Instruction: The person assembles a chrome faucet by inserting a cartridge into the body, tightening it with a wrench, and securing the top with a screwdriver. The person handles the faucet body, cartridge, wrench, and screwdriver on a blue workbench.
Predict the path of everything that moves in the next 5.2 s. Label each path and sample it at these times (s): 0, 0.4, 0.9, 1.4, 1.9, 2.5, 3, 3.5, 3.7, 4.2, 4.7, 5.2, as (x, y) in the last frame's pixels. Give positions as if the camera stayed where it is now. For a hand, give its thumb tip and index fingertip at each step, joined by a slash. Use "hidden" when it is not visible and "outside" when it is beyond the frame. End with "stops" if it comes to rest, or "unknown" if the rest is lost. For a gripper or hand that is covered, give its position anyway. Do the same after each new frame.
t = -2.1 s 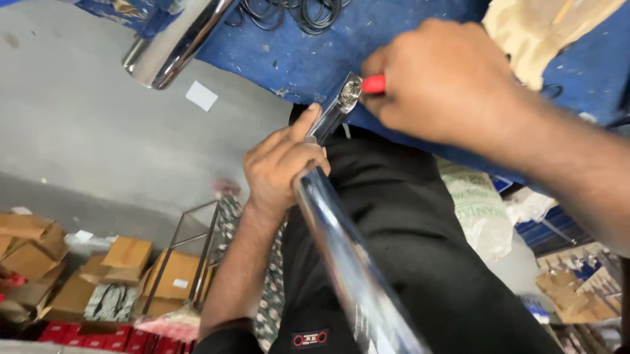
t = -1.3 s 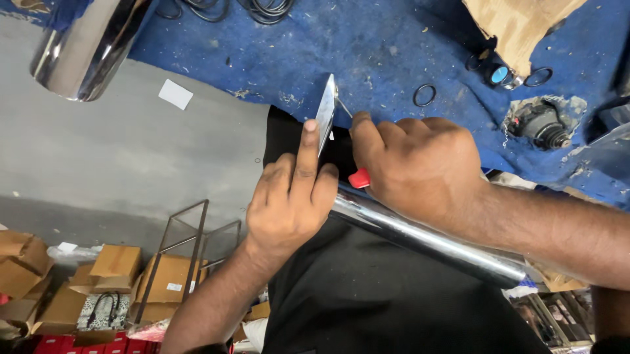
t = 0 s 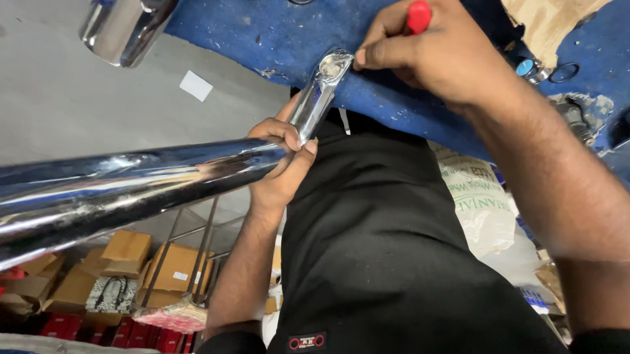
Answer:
chrome faucet body with spout: (202, 172) (184, 173) (261, 39) (286, 45) (340, 111) (526, 237) (473, 192) (436, 50) (452, 49) (395, 218) (216, 187) (152, 237)
red T-handle hex key: (417, 20) (406, 47) (340, 59) outside (468, 2) outside stops
left hand: (313, 145)/(295, 143) (308, 147)/(288, 143) (296, 109)/(283, 94) (317, 130)/(305, 110) (339, 88)/(330, 81) (418, 117)/(425, 68) (358, 169)/(425, 147) unknown
right hand: (367, 60)/(361, 58) (359, 72)/(358, 70) (290, 72)/(304, 70) (396, 18)/(388, 35) (444, 12)/outside outside (510, 229)/(549, 181) (448, 144)/(471, 112) (459, 139)/(486, 108) (521, 291)/(528, 289) outside unknown

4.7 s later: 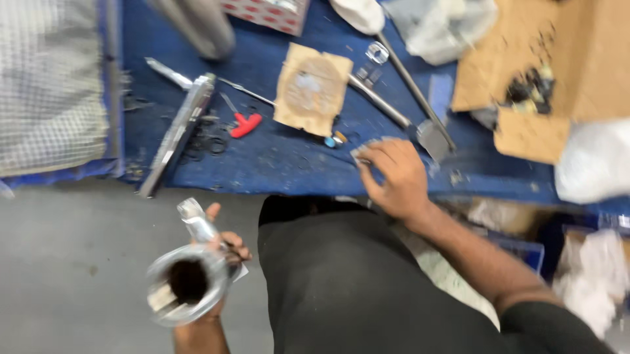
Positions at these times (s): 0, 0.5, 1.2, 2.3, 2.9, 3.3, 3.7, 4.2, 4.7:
chrome faucet body with spout: (202, 267) (177, 306) (193, 319) (263, 268) (305, 266) (310, 263) (306, 266) (302, 276) (289, 254)
chrome aerator with blue center: hidden hidden hidden hidden (269, 174) (233, 206) (236, 211) hidden hidden
left hand: (214, 236)/(225, 209) (192, 239)/(235, 215) (172, 251)/(224, 225) (183, 242)/(215, 220) (223, 217)/(237, 199) (249, 222)/(240, 194) (250, 225)/(238, 199) (251, 232)/(239, 201) (252, 240)/(227, 207)
right hand: (358, 164)/(356, 156) outside outside unknown

